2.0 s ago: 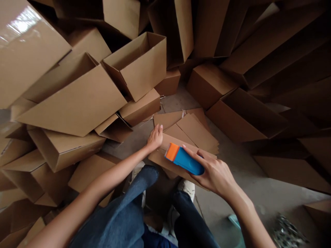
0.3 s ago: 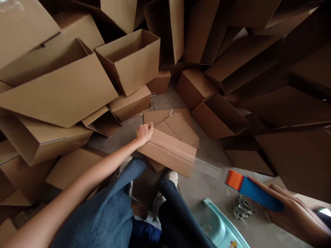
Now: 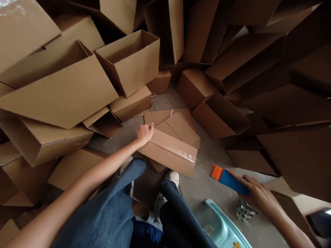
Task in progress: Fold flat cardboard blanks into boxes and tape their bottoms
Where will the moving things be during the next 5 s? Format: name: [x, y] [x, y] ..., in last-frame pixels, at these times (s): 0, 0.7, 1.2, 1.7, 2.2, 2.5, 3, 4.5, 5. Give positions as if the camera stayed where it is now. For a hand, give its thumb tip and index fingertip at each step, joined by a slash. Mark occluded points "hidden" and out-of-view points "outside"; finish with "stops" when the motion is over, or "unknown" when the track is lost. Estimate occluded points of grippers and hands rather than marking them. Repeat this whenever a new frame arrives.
blue and orange tape dispenser: [230, 180] [200, 171] [195, 152] [191, 136] stops
left hand: [152, 123]/[151, 129] [152, 124]/[152, 129] [152, 126]/[152, 131] [152, 125]/[153, 127] [154, 124]/[155, 122] [157, 126]/[157, 125] [166, 129]/[166, 127] stops
right hand: [242, 188]/[227, 171] [200, 176]/[196, 162] [192, 167]/[191, 164] [194, 141]/[193, 132] [179, 131]/[178, 119] [164, 134]/[166, 124] [171, 134]/[172, 123] [225, 141]/[250, 138] [223, 139]/[243, 133]

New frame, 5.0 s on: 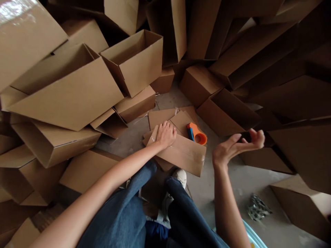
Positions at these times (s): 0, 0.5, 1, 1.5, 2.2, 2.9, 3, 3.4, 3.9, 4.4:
small cardboard box: [177, 149] [176, 150] [176, 151] [178, 150] [178, 150] [179, 150] [178, 150] [177, 150] [185, 144] [189, 132]
left hand: [174, 128]/[171, 129] [174, 128]/[172, 129] [176, 129]/[173, 130] [179, 145]/[179, 132] [161, 140]/[155, 119] [160, 139]/[158, 134] [160, 138]/[158, 133] [159, 136]/[156, 132] [168, 130]/[162, 126] [174, 117]/[170, 116]
right hand: [233, 137]/[255, 130] [198, 134]/[206, 123] [186, 130]/[186, 123] [190, 129]/[186, 127] [187, 132]/[184, 130] [183, 132]/[180, 130] [180, 131]/[177, 131] [196, 133]/[194, 130] [209, 148]/[207, 150] [208, 134]/[207, 136]

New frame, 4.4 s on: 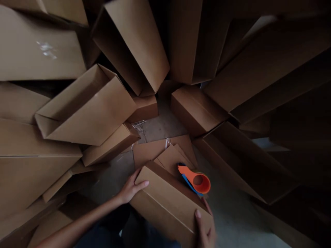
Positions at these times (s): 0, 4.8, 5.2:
small cardboard box: [171, 203] hidden [159, 197]
left hand: [148, 181]/[148, 167] [126, 167]/[131, 158] [145, 166]/[147, 158]

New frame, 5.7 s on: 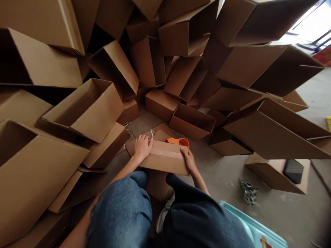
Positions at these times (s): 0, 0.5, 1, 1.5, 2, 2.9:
small cardboard box: [163, 156] [163, 155] [161, 156] [161, 157] [162, 156] [160, 150]
left hand: [151, 139]/[150, 140] [155, 139]/[154, 140] [158, 140]/[155, 140] [157, 141]/[154, 141] [157, 142]/[154, 142] [151, 144]/[146, 135]
right hand: [182, 147]/[180, 148] [170, 144]/[171, 137] [165, 142]/[164, 145] [165, 144]/[164, 145] [164, 145]/[163, 145] [178, 152]/[176, 147]

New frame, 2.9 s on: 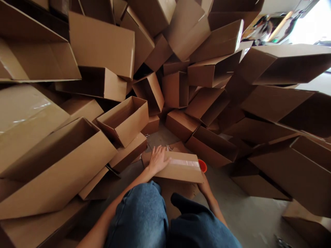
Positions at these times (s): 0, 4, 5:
blue and orange tape dispenser: [202, 165] [172, 157] [172, 159]
left hand: [170, 158]/[166, 149] [160, 155]/[159, 158] [156, 152]/[151, 159]
right hand: [195, 174]/[193, 168] [187, 148]/[181, 154] [176, 171]/[183, 161]

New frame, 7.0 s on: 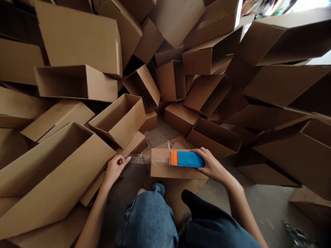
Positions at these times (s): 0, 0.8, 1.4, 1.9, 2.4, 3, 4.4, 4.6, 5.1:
left hand: [129, 158]/[122, 165] [133, 160]/[126, 166] [136, 162]/[127, 169] [134, 162]/[126, 169] [135, 161]/[126, 168] [137, 161]/[129, 168] [146, 161]/[141, 168] [146, 161]/[142, 168] [141, 162]/[137, 166]

